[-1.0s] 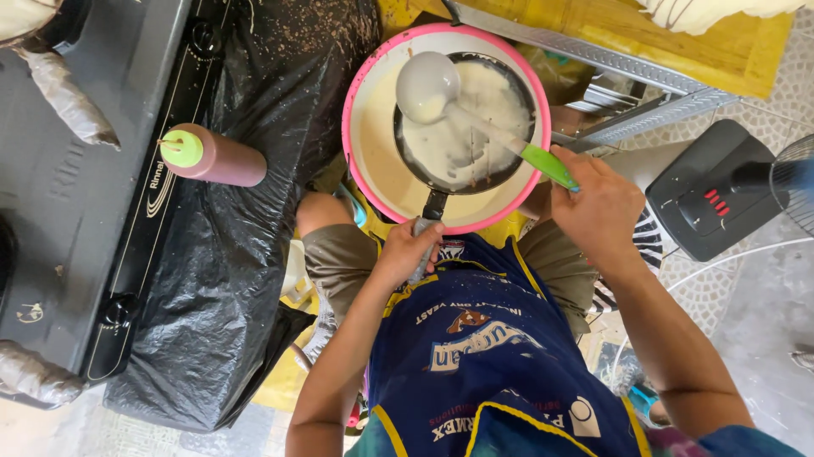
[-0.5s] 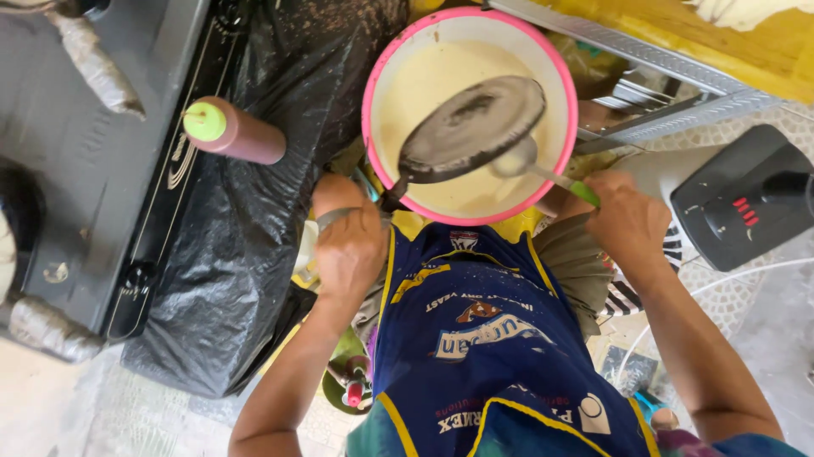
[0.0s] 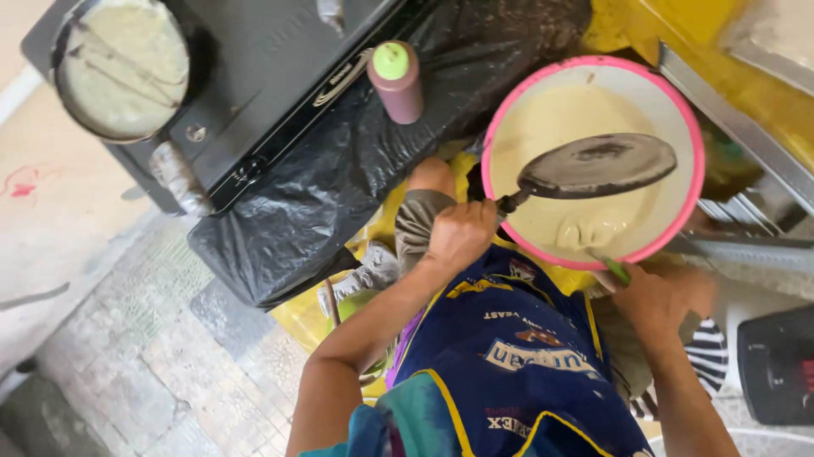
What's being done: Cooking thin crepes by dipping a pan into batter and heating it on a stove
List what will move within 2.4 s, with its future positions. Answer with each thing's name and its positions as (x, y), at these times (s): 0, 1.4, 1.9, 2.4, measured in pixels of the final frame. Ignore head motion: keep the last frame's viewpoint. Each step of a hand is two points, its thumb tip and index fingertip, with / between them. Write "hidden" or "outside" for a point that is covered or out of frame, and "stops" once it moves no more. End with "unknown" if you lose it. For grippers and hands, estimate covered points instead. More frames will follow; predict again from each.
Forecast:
batter-coated black crepe pan: (594, 166) (543, 163) (548, 151) outside
ladle with green handle: (598, 255) hidden hidden (571, 234)
pan with chocolate-drizzled crepe: (331, 13) (331, 13) outside outside
left hand: (484, 209)/(483, 216) (506, 249)/(496, 249) (492, 253)/(476, 259) outside/(357, 9)
right hand: (599, 270)/(618, 269) (336, 113)/(351, 66) outside outside

